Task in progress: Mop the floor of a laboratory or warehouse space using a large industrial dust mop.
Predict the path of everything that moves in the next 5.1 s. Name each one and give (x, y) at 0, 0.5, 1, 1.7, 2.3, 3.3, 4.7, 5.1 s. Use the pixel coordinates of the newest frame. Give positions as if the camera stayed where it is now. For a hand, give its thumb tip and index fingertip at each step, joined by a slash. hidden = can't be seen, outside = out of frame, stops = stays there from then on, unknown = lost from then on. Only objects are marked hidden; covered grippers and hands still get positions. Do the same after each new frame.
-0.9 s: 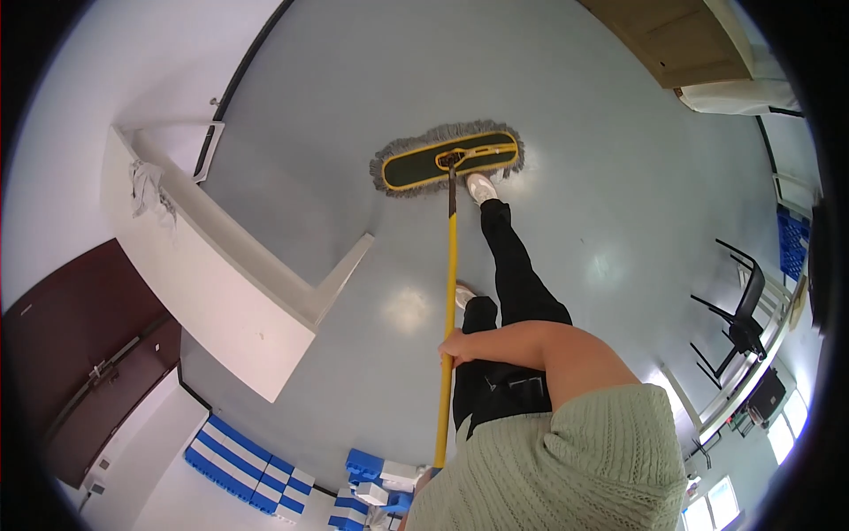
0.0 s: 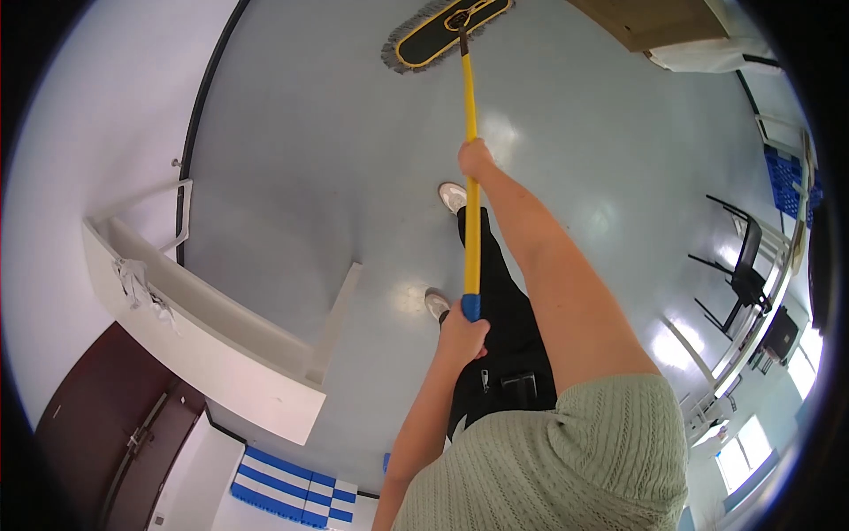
yellow-handled dust mop: (468, 82) (436, 257) (452, 282) (621, 173) (613, 261) (550, 332) (597, 378) (597, 402)
left hand: (484, 324)/(475, 310) (414, 464)/(409, 457) (417, 486)/(411, 481) (603, 358)/(595, 349) (518, 417)/(513, 403) (443, 493)/(441, 486) (483, 470)/(486, 454) (502, 494)/(510, 479)
right hand: (464, 141)/(472, 149) (418, 349)/(422, 341) (410, 382)/(412, 379) (579, 202)/(577, 207) (560, 286)/(554, 291) (474, 384)/(474, 385) (539, 374)/(533, 374) (543, 380)/(539, 377)

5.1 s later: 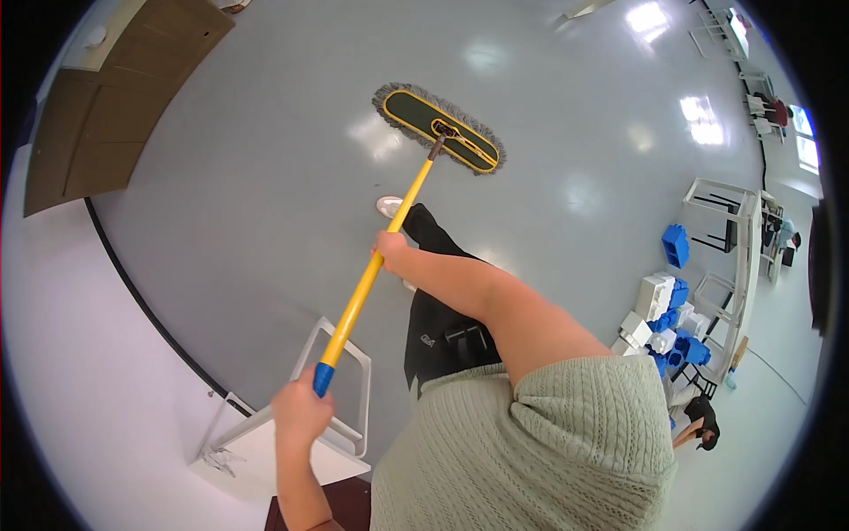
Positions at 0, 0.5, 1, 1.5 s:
yellow-handled dust mop: (423, 173) (448, 153) (437, 127) (299, 126)
left hand: (324, 394)/(314, 370) (296, 292)/(297, 267) (397, 119)/(373, 126) (228, 199)/(208, 211)
right hand: (381, 235)/(381, 237) (407, 193)/(408, 193) (453, 135)/(455, 136) (334, 138)/(337, 140)

